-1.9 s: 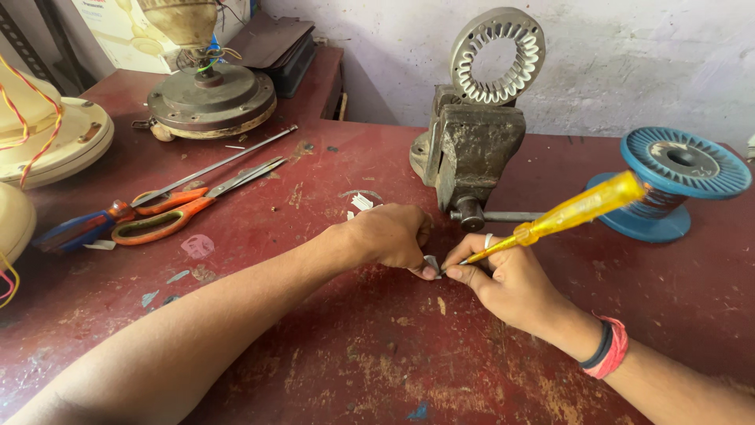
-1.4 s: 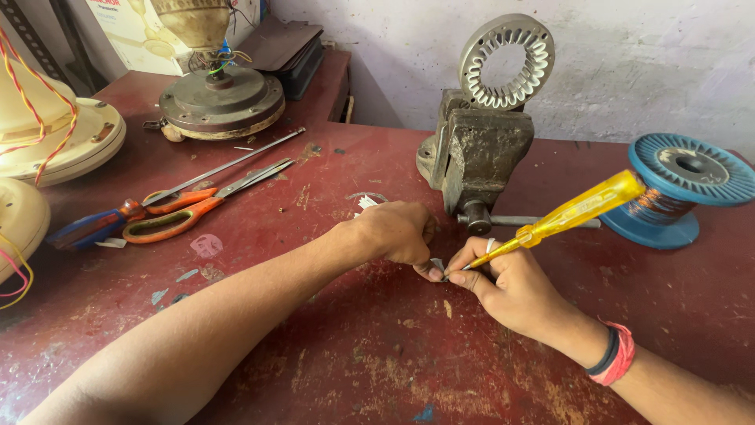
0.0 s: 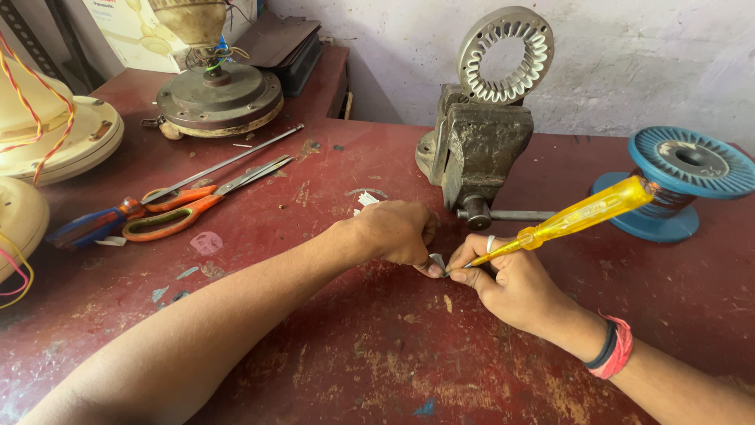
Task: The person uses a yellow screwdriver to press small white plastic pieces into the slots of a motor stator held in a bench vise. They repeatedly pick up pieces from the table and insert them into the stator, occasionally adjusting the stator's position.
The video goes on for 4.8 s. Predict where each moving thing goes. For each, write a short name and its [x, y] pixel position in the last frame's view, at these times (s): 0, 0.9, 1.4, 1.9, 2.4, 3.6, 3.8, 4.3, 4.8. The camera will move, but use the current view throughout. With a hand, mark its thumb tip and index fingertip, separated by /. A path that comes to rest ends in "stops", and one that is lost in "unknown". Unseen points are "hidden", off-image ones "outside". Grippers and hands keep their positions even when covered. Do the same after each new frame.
yellow screwdriver: [546, 231] [547, 230] [544, 228] [561, 210] [567, 215] [522, 190] [520, 193] [509, 207] [478, 288]
small white plastic piece: [438, 262] [440, 262] [439, 262] [433, 271] [435, 275] [432, 278] stops
left hand: [436, 280]/[415, 249] [439, 280]/[419, 249] [438, 279]/[421, 248] [437, 267]/[434, 248] [426, 279]/[419, 265] [436, 277]/[420, 255] stops
right hand: [454, 274]/[456, 273] [456, 274]/[459, 275] [461, 272]/[463, 272] [467, 264]/[467, 268] [466, 266]/[466, 271] [451, 261]/[455, 263] [450, 261]/[456, 265] [445, 266]/[453, 270] [450, 282]/[457, 280]

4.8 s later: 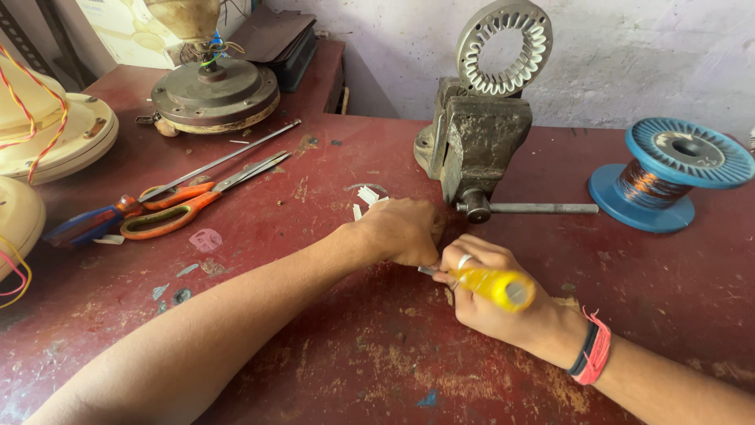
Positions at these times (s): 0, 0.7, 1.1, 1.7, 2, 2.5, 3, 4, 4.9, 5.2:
yellow screwdriver: [478, 281] [444, 338] [518, 213] [484, 270] [468, 306] [519, 200] [508, 186] [584, 176] [601, 175] [582, 179]
left hand: [431, 264]/[423, 250] [425, 264]/[420, 253] [438, 271]/[420, 252] [430, 266]/[420, 252] [430, 261]/[421, 250] [435, 270]/[421, 253] [438, 267]/[420, 252] [443, 266]/[417, 257] [440, 278]/[418, 252] [442, 277]/[416, 250]
right hand: [450, 276]/[457, 274] [445, 301]/[448, 298] [453, 262]/[455, 263] [454, 276]/[454, 275] [453, 311]/[450, 293] [452, 260]/[456, 265] [450, 257]/[454, 259] [486, 232]/[489, 242] [494, 206]/[497, 217] [481, 207]/[485, 217]

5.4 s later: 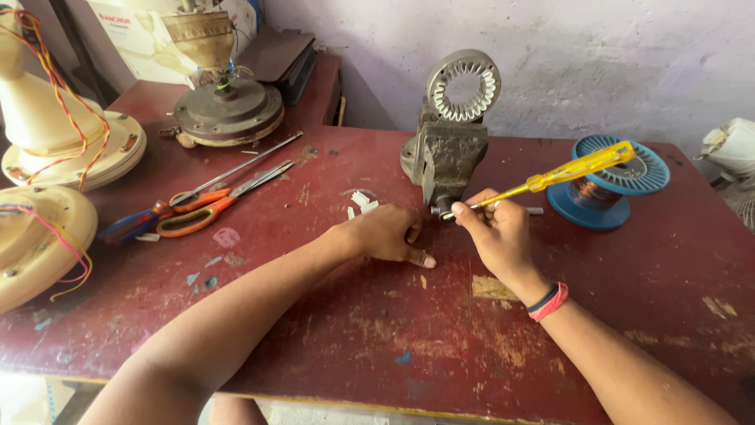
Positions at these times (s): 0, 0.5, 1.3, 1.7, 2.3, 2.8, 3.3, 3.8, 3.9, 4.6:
yellow screwdriver: [540, 182] [525, 178] [522, 243] [510, 266] [498, 262] [518, 232] [508, 212] [492, 217] [492, 217] [485, 230]
small white plastic piece: [413, 256] [410, 256] [403, 255] [396, 260] [404, 265] [416, 264] stops
left hand: [430, 271]/[403, 243] [425, 246]/[403, 238] [404, 275]/[407, 250] [395, 259]/[399, 251] [404, 268]/[388, 242] [415, 262]/[427, 257] stops
right hand: [456, 207]/[462, 216] [449, 210]/[457, 215] [447, 226]/[449, 224] [434, 251]/[434, 247] [428, 264]/[422, 256] [446, 259]/[442, 255] [445, 256]/[446, 259] [436, 255]/[438, 258] stops

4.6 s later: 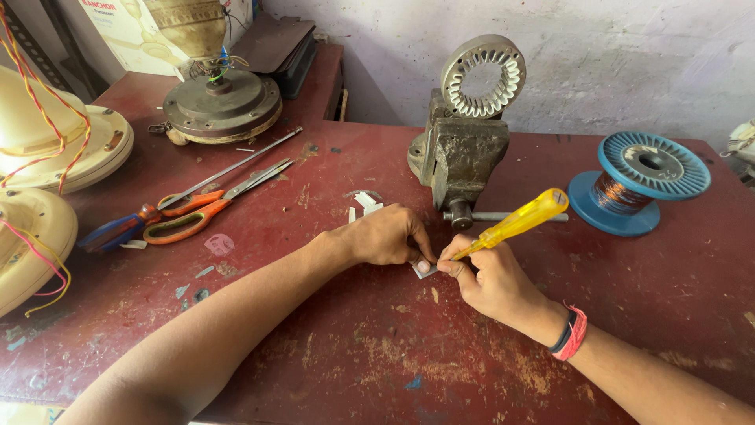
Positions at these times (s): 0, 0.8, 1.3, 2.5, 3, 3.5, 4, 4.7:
yellow screwdriver: [498, 234] [490, 229] [513, 209] [482, 212] [478, 213] [465, 222] [568, 237] [601, 283]
small white plastic piece: [425, 269] [424, 268] [424, 266] [424, 268] [422, 266] [422, 268] [423, 253] [453, 130]
left hand: [424, 267]/[434, 259] [424, 266]/[432, 259] [425, 266]/[435, 253] [418, 262]/[403, 242] [422, 269]/[397, 244] [412, 257]/[403, 243] [422, 264]/[409, 252] [456, 114]/[472, 109]
right hand: [445, 263]/[447, 264] [442, 262]/[445, 262] [450, 250]/[451, 252] [438, 250]/[437, 251] [435, 248]/[435, 249] [429, 251]/[427, 258] [478, 211]/[477, 204] [545, 195]/[530, 176]

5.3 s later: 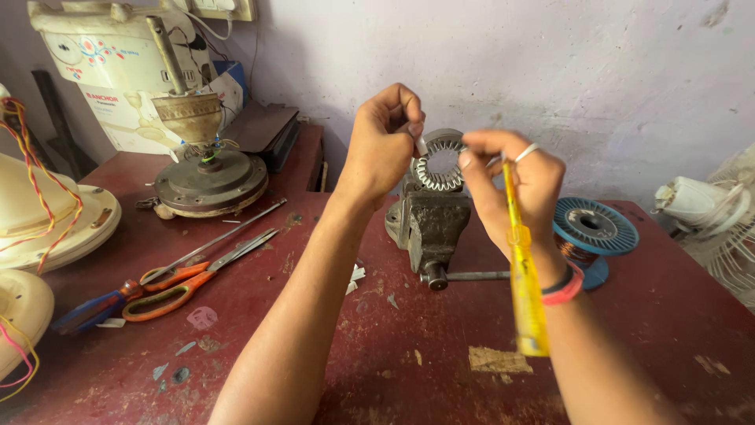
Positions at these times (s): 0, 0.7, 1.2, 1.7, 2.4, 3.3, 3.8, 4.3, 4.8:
yellow screwdriver: [521, 248] [465, 249] [451, 238] [439, 245] [431, 251] [437, 244] [443, 241] [504, 224] [512, 218]
small white plastic piece: [421, 146] [427, 161] [430, 157] [425, 160] hidden hidden hidden hidden hidden
left hand: [418, 127]/[416, 123] [416, 134]/[411, 136] [412, 172]/[410, 144] [415, 171]/[415, 139] [398, 170]/[424, 149] [390, 179]/[419, 150] [414, 176]/[415, 109] [424, 164]/[425, 126] [422, 158]/[421, 133]
right hand: [465, 154]/[467, 142] [435, 167]/[437, 158] [435, 161]/[439, 157] [427, 168]/[433, 162] [420, 175]/[425, 170] [419, 165]/[423, 160] [424, 167]/[425, 152] [486, 135]/[483, 130] [502, 132]/[489, 141]

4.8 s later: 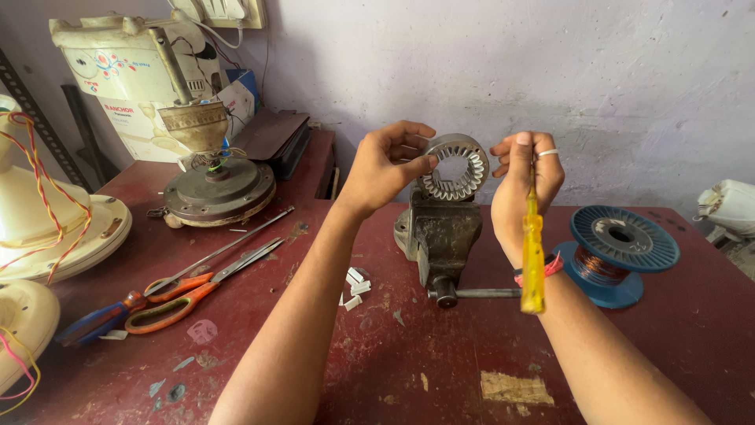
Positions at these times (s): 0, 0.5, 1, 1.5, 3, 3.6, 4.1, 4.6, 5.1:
yellow screwdriver: [532, 227] [552, 202] [557, 227] [382, 368] [525, 398] [502, 403] [496, 393] [500, 412] [504, 412]
translucent white plastic strip: hidden hidden hidden hidden hidden [143, 360] [350, 262] hidden hidden
left hand: [433, 164]/[433, 138] [439, 164]/[437, 133] [375, 99]/[367, 81] [268, 82]/[267, 83] [236, 300]/[219, 296] [151, 360]/[152, 340] [348, 260]/[361, 248] [367, 322]/[384, 313] [270, 307]/[276, 302]
right hand: [520, 135]/[506, 145] [484, 142]/[466, 150] [555, 120]/[524, 135] [355, 305]/[353, 289] [443, 327]/[439, 329] [430, 331]/[429, 335] [426, 325]/[424, 327] [426, 346]/[428, 345] [430, 345]/[429, 345]

